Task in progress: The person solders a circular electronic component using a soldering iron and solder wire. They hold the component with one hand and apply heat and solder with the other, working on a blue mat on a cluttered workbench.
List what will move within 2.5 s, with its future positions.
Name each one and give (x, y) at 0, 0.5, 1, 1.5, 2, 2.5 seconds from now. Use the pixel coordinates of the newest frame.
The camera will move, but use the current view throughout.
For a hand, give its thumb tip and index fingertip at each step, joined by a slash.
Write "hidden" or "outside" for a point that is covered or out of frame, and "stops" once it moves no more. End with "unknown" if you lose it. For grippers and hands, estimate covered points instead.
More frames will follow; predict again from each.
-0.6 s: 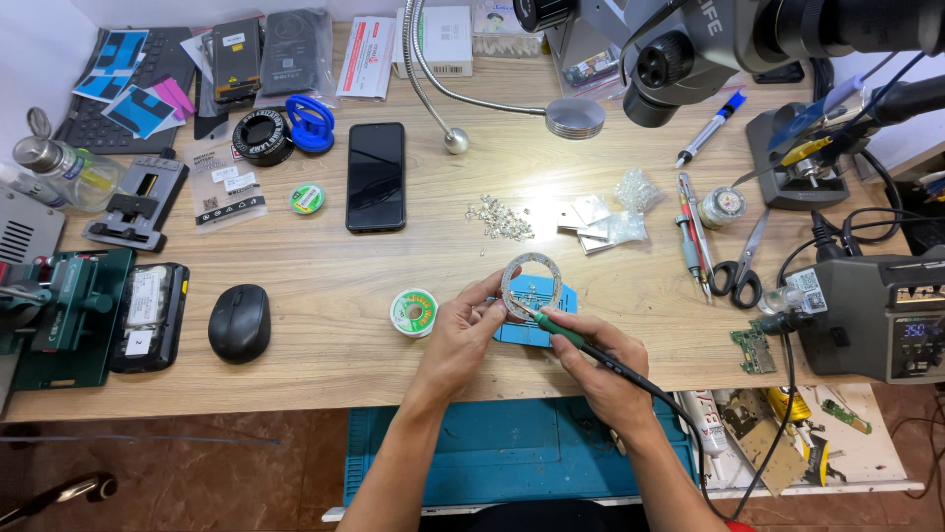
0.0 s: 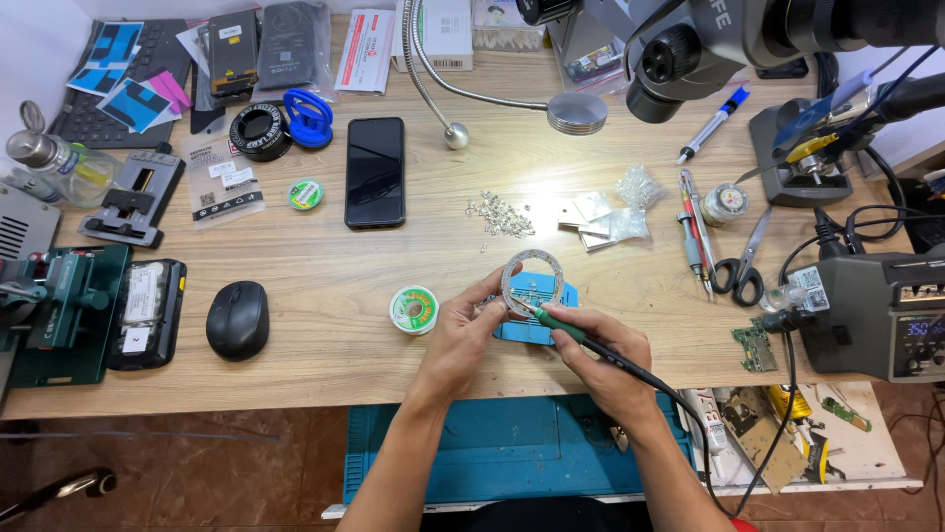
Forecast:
ring-shaped circuit board: (532, 282) (519, 284) (524, 298) (522, 296) (511, 296) (517, 291)
green and black soldering iron: (577, 337) (617, 326) (559, 291) (563, 292) (549, 298) (577, 335)
left hand: (504, 302)/(516, 257) (502, 305)/(507, 261) (515, 310)/(523, 278) (517, 306)/(516, 286) (508, 310)/(500, 287) (498, 305)/(496, 272)
right hand: (554, 331)/(554, 308) (595, 319)/(587, 289) (516, 334)/(526, 266) (514, 329)/(531, 272) (502, 331)/(514, 276) (573, 333)/(556, 314)

